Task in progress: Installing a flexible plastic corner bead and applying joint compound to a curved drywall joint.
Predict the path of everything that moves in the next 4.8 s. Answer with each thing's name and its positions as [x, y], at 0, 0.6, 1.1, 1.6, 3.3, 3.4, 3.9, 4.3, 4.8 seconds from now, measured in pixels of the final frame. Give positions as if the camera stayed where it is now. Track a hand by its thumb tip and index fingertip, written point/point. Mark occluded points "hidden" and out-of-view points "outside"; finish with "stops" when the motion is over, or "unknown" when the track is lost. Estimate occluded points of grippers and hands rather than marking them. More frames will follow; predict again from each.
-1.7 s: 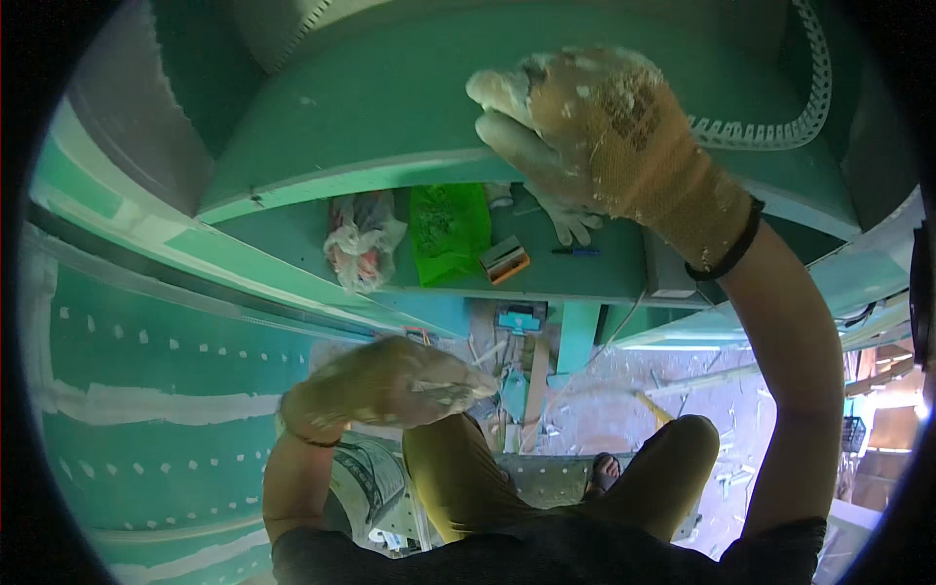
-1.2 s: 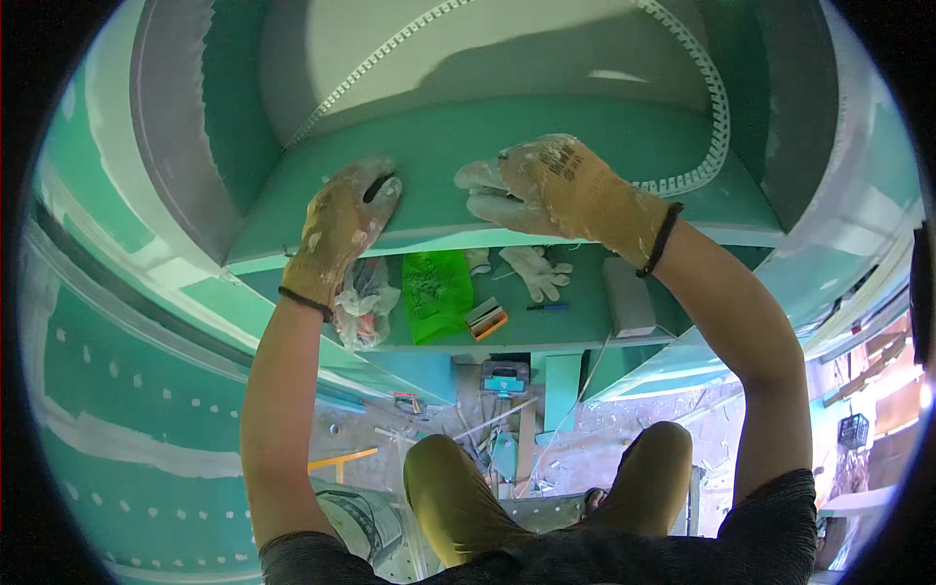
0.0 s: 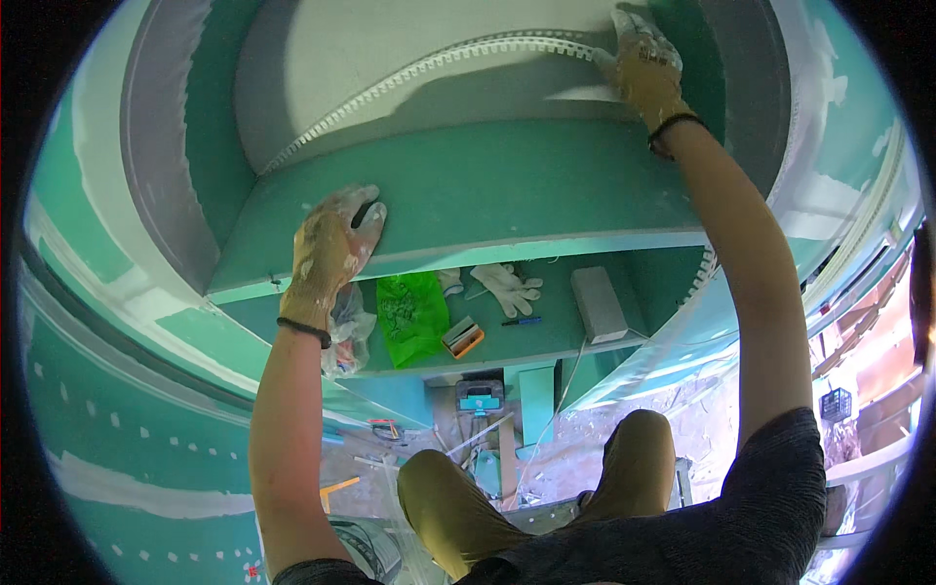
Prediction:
white flexible plastic corner bead: [578, 50] [597, 90] [550, 76] [676, 76] [460, 304] [455, 296] [467, 251] [556, 256] [318, 312]
left hand: [376, 211]/[367, 194] [386, 213]/[377, 196] [383, 212]/[371, 195] [380, 205]/[366, 188] [320, 369]/[327, 362] [313, 365]/[321, 358] [326, 344]/[335, 344] [328, 326]/[343, 323] [347, 315]/[373, 308]
right hand: [597, 60]/[622, 29] [611, 85]/[604, 65] [569, 107]/[576, 92] [665, 129]/[670, 104] [568, 346]/[564, 328] [571, 346]/[567, 328] [577, 310]/[573, 292] [511, 233]/[517, 224] [424, 212]/[431, 203]

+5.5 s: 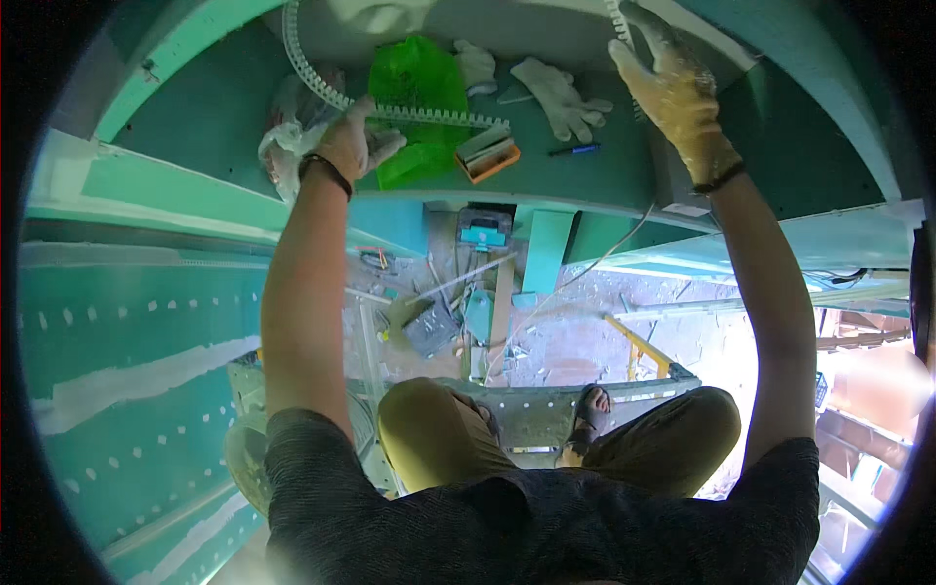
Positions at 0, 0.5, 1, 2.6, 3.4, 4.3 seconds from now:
white flexible plastic corner bead: [314, 82] [314, 111] stops
putty knife with flared blade: hidden hidden [446, 430] [414, 413] [509, 535] [296, 434]
rectangular plastering trowel: hidden hidden [431, 439] [472, 422] [424, 423] [344, 527]
left hand: [372, 94]/[387, 109] [295, 286]/[327, 265] [447, 446]/[425, 448] [518, 412]/[514, 404] [420, 454]/[418, 448] [389, 566]/[390, 532]
right hand: [631, 37]/[632, 15] [560, 188]/[548, 171] [525, 281]/[523, 273] [529, 425]/[486, 357] [656, 513]/[621, 484] outside/[455, 558]

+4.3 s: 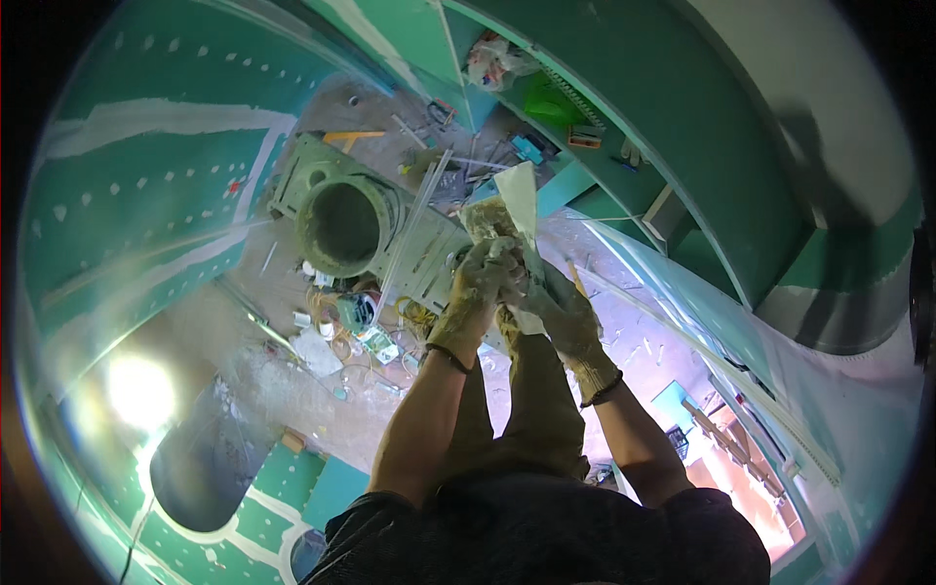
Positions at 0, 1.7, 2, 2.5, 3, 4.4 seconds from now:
putty knife with flared blade: [518, 205] [348, 256] [342, 256] hidden hidden [340, 216]
rectangular plastering trowel: [493, 241] [491, 261] [490, 271] [527, 302] [521, 311] [423, 251]
left hand: [503, 260]/[509, 248] [355, 299]/[355, 290] [329, 277]/[326, 276] [375, 225]/[373, 230] [378, 229]/[380, 234] [303, 246]/[297, 215]
right hand: [530, 291]/[528, 263] [498, 258]/[490, 259] [497, 264]/[488, 270] [527, 311]/[523, 309] [530, 313]/[519, 315] [407, 243]/[380, 251]

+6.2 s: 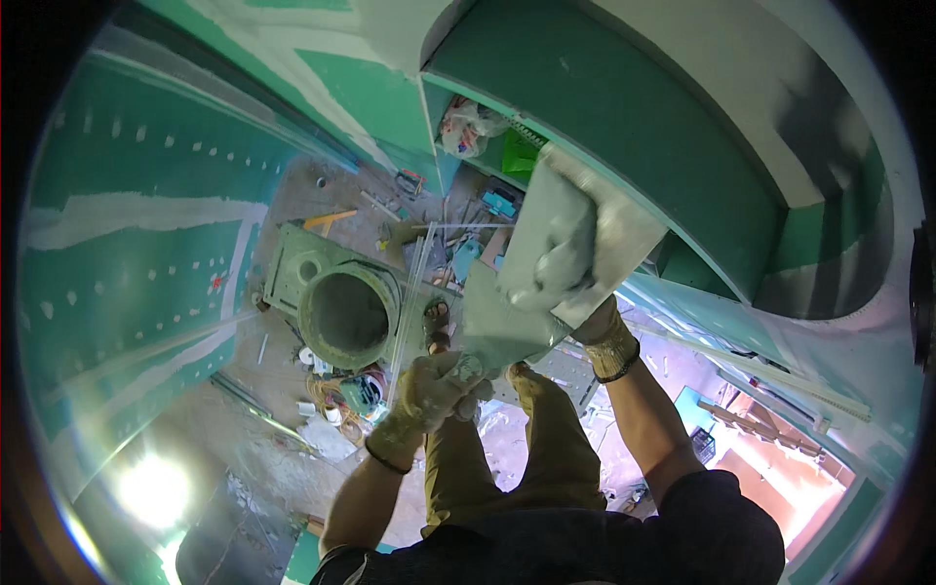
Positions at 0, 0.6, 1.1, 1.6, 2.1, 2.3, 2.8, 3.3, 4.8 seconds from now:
putty knife with flared blade: [500, 329] [518, 301] [591, 90] [573, 40] [575, 18] [571, 17] [587, 20] [587, 15] [592, 47]
rectangular plastering trowel: [581, 237] [571, 314] [617, 351] [724, 239] [670, 115] [656, 87] [671, 80] [694, 91] outside
left hand: [479, 364]/[488, 374] [483, 324]/[475, 342] [565, 134]/[551, 144] [560, 72]/[553, 76] [569, 50]/[568, 61] [566, 56]/[563, 58] [577, 68]/[569, 60] [579, 69]/[568, 62] [562, 86]/[562, 85]
right hand: [559, 281]/[549, 232] [594, 324]/[599, 290] [632, 361]/[628, 348] [713, 290]/[713, 284] [651, 140]/[660, 122] [640, 124]/[648, 104] [638, 108]/[655, 84] [651, 108]/[668, 91] [612, 7]/outside

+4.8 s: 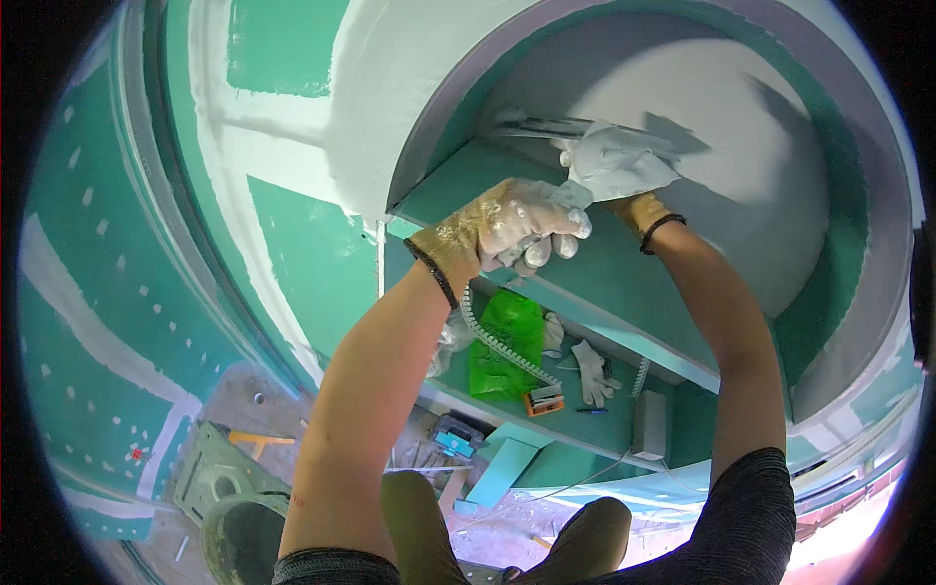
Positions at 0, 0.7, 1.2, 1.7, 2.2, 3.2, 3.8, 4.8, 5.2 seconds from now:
putty knife with flared blade: [611, 165] [611, 163] [613, 164] [605, 165] [578, 144] [589, 144] [558, 136] [561, 137] [543, 136]
rectangular plastering trowel: [567, 130] [564, 128] [589, 75] [648, 28] [723, 130] [705, 126] [664, 74] [798, 113] [681, 118]
left hand: [582, 224]/[575, 231] [587, 223]/[575, 233] [588, 223]/[581, 229] [590, 219]/[578, 230] [576, 199]/[567, 205] [580, 211]/[571, 208] [566, 187]/[558, 193] [561, 187]/[553, 194] [557, 187]/[549, 192]
right hand: [587, 169]/[585, 152] [573, 177]/[575, 164] [591, 114]/[586, 99] [660, 67]/[661, 42] [702, 185]/[715, 160] [675, 169]/[689, 139] [645, 112]/[645, 82] [751, 116]/[742, 87] [677, 166]/[688, 142]

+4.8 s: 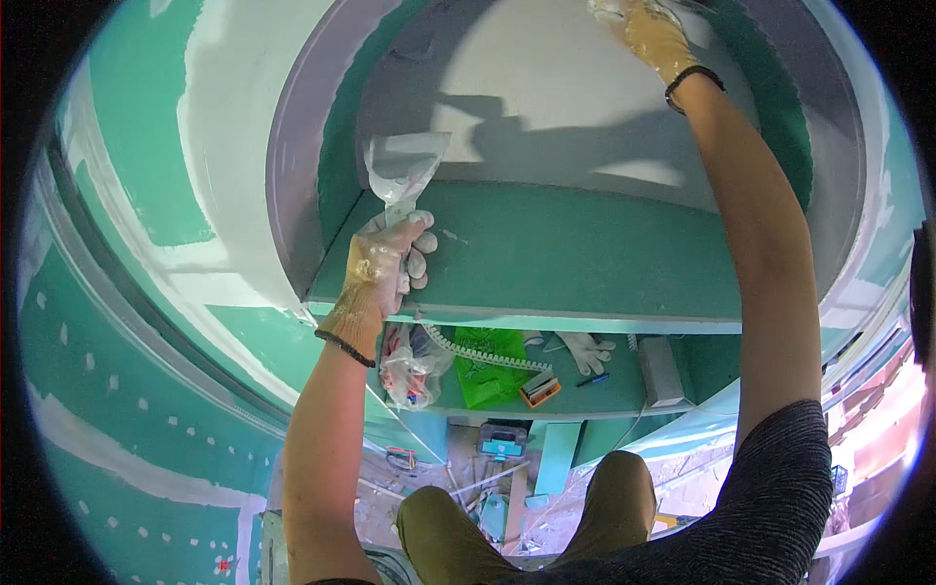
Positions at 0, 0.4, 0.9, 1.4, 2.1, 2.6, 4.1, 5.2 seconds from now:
putty knife with flared blade: [402, 170] [386, 178] [399, 173] [395, 174] [396, 172] [397, 176] [454, 177] [413, 160]
rectangular plastering trowel: [654, 4] [538, 74] [491, 58] [526, 11] [661, 4] [600, 97] [570, 295] [704, 173]
left hand: [419, 217]/[421, 223] [416, 218]/[418, 222] [420, 217]/[421, 221] [418, 217]/[421, 222] [414, 219]/[416, 225] [416, 217]/[420, 220] [431, 231]/[427, 222] [420, 232]/[406, 200]
right hand: [605, 34]/[583, 11] [554, 122]/[557, 93] [482, 104]/[479, 81] [516, 58]/[514, 32] [612, 32]/[622, 8] [633, 126]/[640, 101] [569, 302]/[534, 274] [707, 182]/[708, 175]

